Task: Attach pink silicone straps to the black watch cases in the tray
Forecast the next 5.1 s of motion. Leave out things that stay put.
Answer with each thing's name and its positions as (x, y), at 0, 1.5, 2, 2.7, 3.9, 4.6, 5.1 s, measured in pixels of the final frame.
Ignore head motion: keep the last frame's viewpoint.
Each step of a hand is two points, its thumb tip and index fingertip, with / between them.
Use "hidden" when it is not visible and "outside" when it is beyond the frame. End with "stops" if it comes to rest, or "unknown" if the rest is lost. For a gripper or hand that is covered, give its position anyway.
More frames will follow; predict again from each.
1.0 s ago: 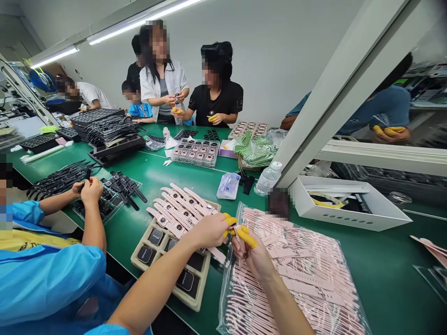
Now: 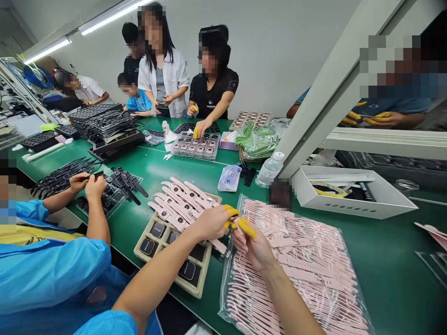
black square watch case: (233, 219) hidden hidden hidden (200, 191) (205, 193) (231, 218)
pink silicone strap with holes: (239, 229) (238, 227) (237, 229) (237, 233) (219, 211) (218, 220) (230, 242)
pink silicone strap with buckle: hidden hidden hidden hidden (236, 234) (242, 220) (239, 225)
left hand: (226, 223)/(239, 215) (230, 225)/(234, 221) (231, 222)/(235, 220) (232, 227)/(232, 224) (211, 186)/(203, 189) (212, 188)/(207, 189) (226, 220)/(241, 214)
right hand: (239, 219)/(239, 231) (237, 218)/(243, 236) (235, 219)/(240, 234) (234, 219)/(239, 239) (230, 221)/(237, 243) (238, 219)/(240, 225) (236, 220)/(236, 230)

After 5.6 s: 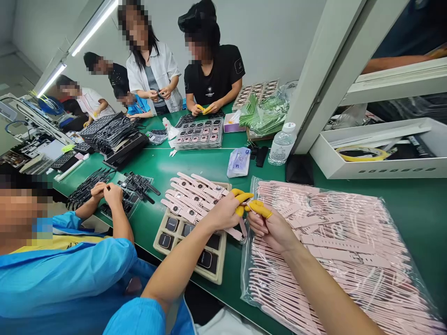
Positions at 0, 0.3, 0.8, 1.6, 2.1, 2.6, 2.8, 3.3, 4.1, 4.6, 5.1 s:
black square watch case: (244, 203) hidden hidden (227, 199) (212, 186) (207, 186) (208, 186) (230, 209) (202, 192) (207, 239) (212, 239)
pink silicone strap with holes: (242, 226) (241, 229) (239, 215) (237, 193) (206, 171) (197, 171) (199, 171) (234, 185) (198, 174) (193, 217) (192, 218)
pink silicone strap with buckle: (253, 209) hidden hidden (241, 210) (233, 198) (232, 197) (234, 199) (252, 203) (228, 210) (223, 249) (230, 258)
left hand: (243, 206)/(254, 196) (245, 210)/(252, 201) (244, 213)/(251, 205) (242, 193)/(243, 190) (213, 179)/(216, 177) (205, 176)/(209, 175) (206, 178)/(210, 175) (235, 192)/(240, 195) (203, 176)/(207, 174) (192, 219)/(193, 216) (184, 217)/(176, 211)
right hand: (251, 202)/(256, 214) (247, 203)/(257, 219) (246, 205)/(256, 221) (244, 218)/(235, 213) (246, 213)/(245, 208) (247, 214)/(247, 217) (249, 210)/(245, 206) (262, 199)/(263, 200) (236, 221)/(233, 217) (230, 263)/(225, 259) (235, 258)/(226, 245)

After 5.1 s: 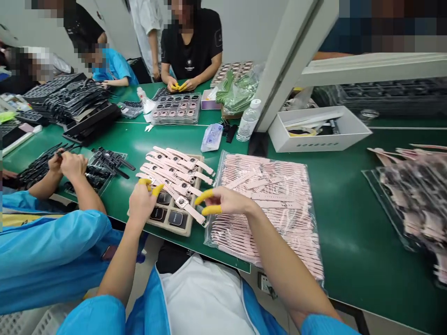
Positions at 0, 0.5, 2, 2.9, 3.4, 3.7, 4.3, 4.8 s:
black square watch case: (158, 214) (161, 214) (214, 169) stops
left hand: (159, 186)/(151, 183) (165, 200)/(166, 199) (209, 173)/(223, 164) (207, 173)/(221, 164) (207, 173)/(221, 164) (206, 173)/(220, 163) (213, 175)/(220, 169) (215, 171)/(215, 164)
right hand: (201, 212)/(195, 205) (233, 188)/(229, 183) (217, 168)/(218, 177) (218, 167)/(219, 175) (218, 167)/(218, 174) (220, 166)/(219, 175) (215, 167)/(219, 177) (221, 163)/(220, 175)

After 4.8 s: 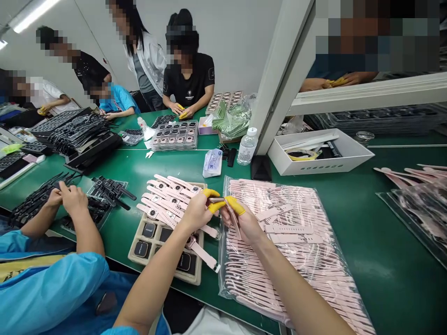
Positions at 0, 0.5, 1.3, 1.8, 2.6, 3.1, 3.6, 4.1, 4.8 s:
black square watch case: (217, 200) (174, 181) (218, 202) (221, 201) (222, 206) (222, 203) (228, 194) (185, 206) (167, 243)
pink silicone strap with holes: (233, 219) (197, 198) (216, 221) (218, 225) hidden hidden hidden (167, 197) (153, 232)
pink silicone strap with buckle: hidden (222, 219) (225, 207) (227, 207) (229, 210) (229, 210) (236, 199) (204, 212) (184, 255)
left hand: (220, 204)/(220, 196) (182, 176)/(175, 178) (212, 207)/(228, 196) (220, 206)/(228, 195) (224, 213)/(231, 202) (221, 206)/(229, 197) (220, 198)/(232, 183) (169, 206)/(174, 207) (157, 237)/(160, 243)
right hand: (227, 198)/(227, 209) (214, 206)/(216, 219) (220, 205)/(222, 211) (224, 202)/(229, 213) (223, 205)/(228, 213) (223, 203)/(226, 206) (232, 201)/(228, 203) (209, 223)/(205, 217) (210, 224)/(206, 222)

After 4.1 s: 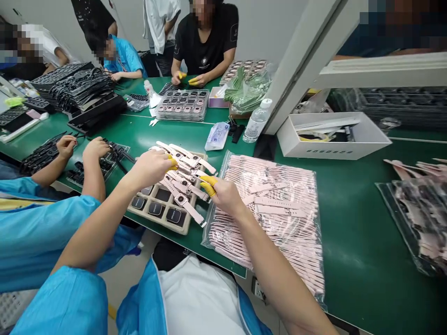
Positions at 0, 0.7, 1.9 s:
black square watch case: (181, 168) (161, 199) (162, 194)
pink silicone strap with holes: (165, 158) (149, 189) (147, 184)
pink silicone strap with buckle: (199, 178) (175, 211) (178, 204)
left hand: (166, 167)/(171, 169) (152, 193)/(154, 199) (143, 182)/(141, 179)

